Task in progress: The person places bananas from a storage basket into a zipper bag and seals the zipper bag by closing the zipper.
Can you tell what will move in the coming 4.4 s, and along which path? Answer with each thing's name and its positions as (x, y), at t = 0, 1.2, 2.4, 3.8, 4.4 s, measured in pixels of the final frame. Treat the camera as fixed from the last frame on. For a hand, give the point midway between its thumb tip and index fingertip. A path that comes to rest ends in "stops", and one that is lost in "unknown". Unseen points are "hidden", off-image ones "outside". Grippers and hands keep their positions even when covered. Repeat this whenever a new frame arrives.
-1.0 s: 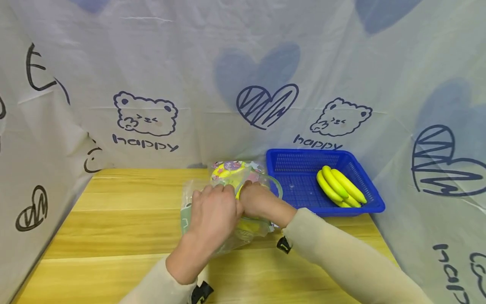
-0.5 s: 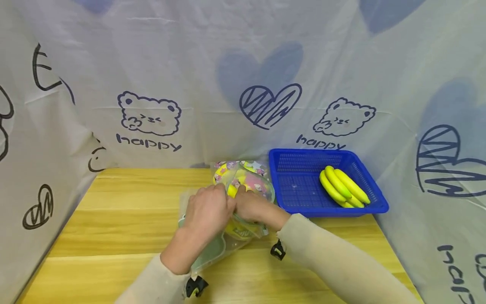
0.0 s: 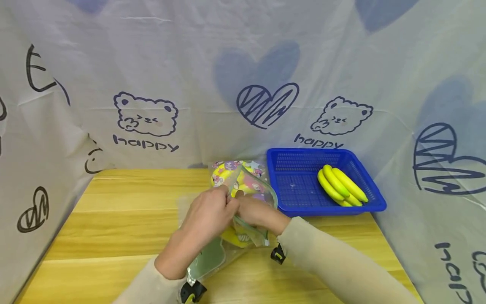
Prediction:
clear zipper bag with green cartoon print: (224, 232) (218, 222) (217, 215) (222, 215) (227, 217)
yellow banana bunch: (235, 232) (218, 214) (204, 228) (212, 234) (216, 234)
left hand: (226, 201) (199, 192) (199, 188) (193, 189) (212, 190)
right hand: (231, 208) (243, 193) (257, 192) (264, 184) (269, 180)

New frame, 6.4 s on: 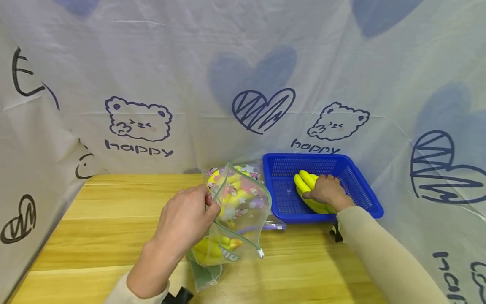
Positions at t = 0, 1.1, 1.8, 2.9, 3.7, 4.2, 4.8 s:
clear zipper bag with green cartoon print: (226, 226) (226, 227) (225, 228) (223, 235) (224, 246) (225, 242) (214, 252)
yellow banana bunch: (213, 248) (212, 250) (211, 250) (213, 251) (214, 253) (217, 253) (202, 264)
yellow banana bunch: (315, 192) (308, 189) (306, 180) (264, 208) (258, 215) (252, 219) (238, 237)
left hand: (208, 204) (206, 205) (206, 204) (212, 206) (221, 210) (225, 202) (222, 202)
right hand: (308, 185) (300, 186) (301, 178) (267, 206) (241, 200) (236, 196) (235, 222)

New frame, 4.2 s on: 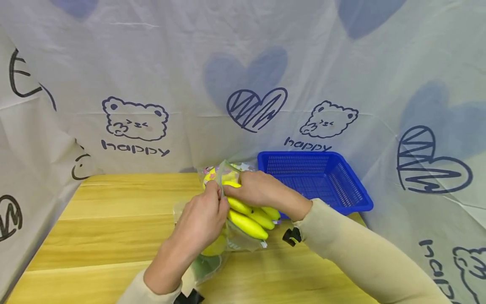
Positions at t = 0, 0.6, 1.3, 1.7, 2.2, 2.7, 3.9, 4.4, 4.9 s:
clear zipper bag with green cartoon print: (222, 235) (211, 245) (213, 249) (212, 246) (213, 235) (210, 226) (203, 218) (205, 219) (203, 213)
yellow banana bunch: (213, 245) (200, 257) (194, 261) (192, 263) (198, 247) (190, 244) (193, 242) (197, 243) (188, 238)
yellow banana bunch: (248, 212) (234, 230) (233, 230) (233, 234) (221, 228) (216, 222) (205, 219) (208, 221) (208, 214)
left hand: (221, 197) (218, 197) (216, 206) (217, 204) (210, 192) (194, 186) (181, 159) (191, 160) (181, 157)
right hand: (232, 191) (231, 217) (236, 215) (228, 219) (220, 220) (248, 202) (220, 171) (225, 174) (248, 205)

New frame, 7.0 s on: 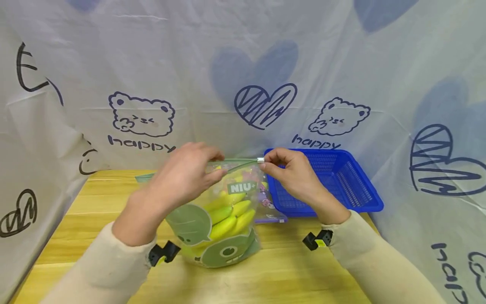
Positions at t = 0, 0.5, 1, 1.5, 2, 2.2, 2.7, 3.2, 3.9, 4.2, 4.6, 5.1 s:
clear zipper bag with green cartoon print: (214, 215) (216, 214) (218, 215) (217, 214) (216, 216) (217, 216) (219, 215) (220, 214) (225, 213) (227, 214) (224, 214) (222, 213)
yellow banana bunch: (226, 217) (228, 216) (229, 215) (229, 214) (229, 215) (229, 216) (231, 216) (233, 216) (238, 214) (240, 214) (238, 214) (235, 214)
left hand: (224, 165) (260, 162) (252, 161) (245, 163) (246, 166) (242, 167) (231, 168) (219, 168) (192, 166) (182, 168) (180, 172) (195, 181)
right hand: (260, 165) (258, 165) (262, 164) (256, 165) (256, 168) (258, 168) (263, 167) (266, 167) (275, 168) (278, 168) (275, 168) (267, 165)

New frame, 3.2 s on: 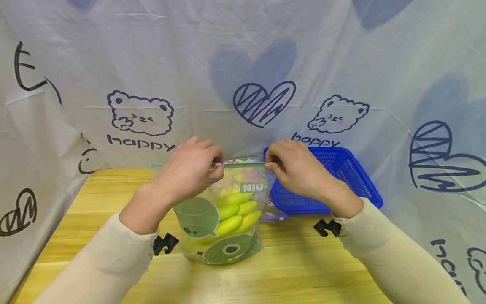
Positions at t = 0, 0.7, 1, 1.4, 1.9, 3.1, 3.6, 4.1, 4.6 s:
clear zipper bag with green cartoon print: (219, 212) (224, 211) (226, 212) (223, 212) (221, 211) (188, 210) (197, 209) (186, 201) (174, 197)
yellow banana bunch: (205, 242) (208, 242) (209, 241) (208, 241) (208, 243) (175, 239) (176, 235) (161, 227) (146, 220)
yellow banana bunch: (232, 214) (237, 212) (240, 212) (237, 212) (234, 212) (194, 207) (200, 203) (186, 192) (179, 188)
left hand: (218, 166) (191, 164) (181, 166) (179, 170) (194, 179) (155, 166) (176, 164) (212, 218) (192, 214)
right hand: (265, 165) (273, 165) (277, 165) (274, 166) (266, 163) (220, 186) (227, 195) (242, 186) (243, 193)

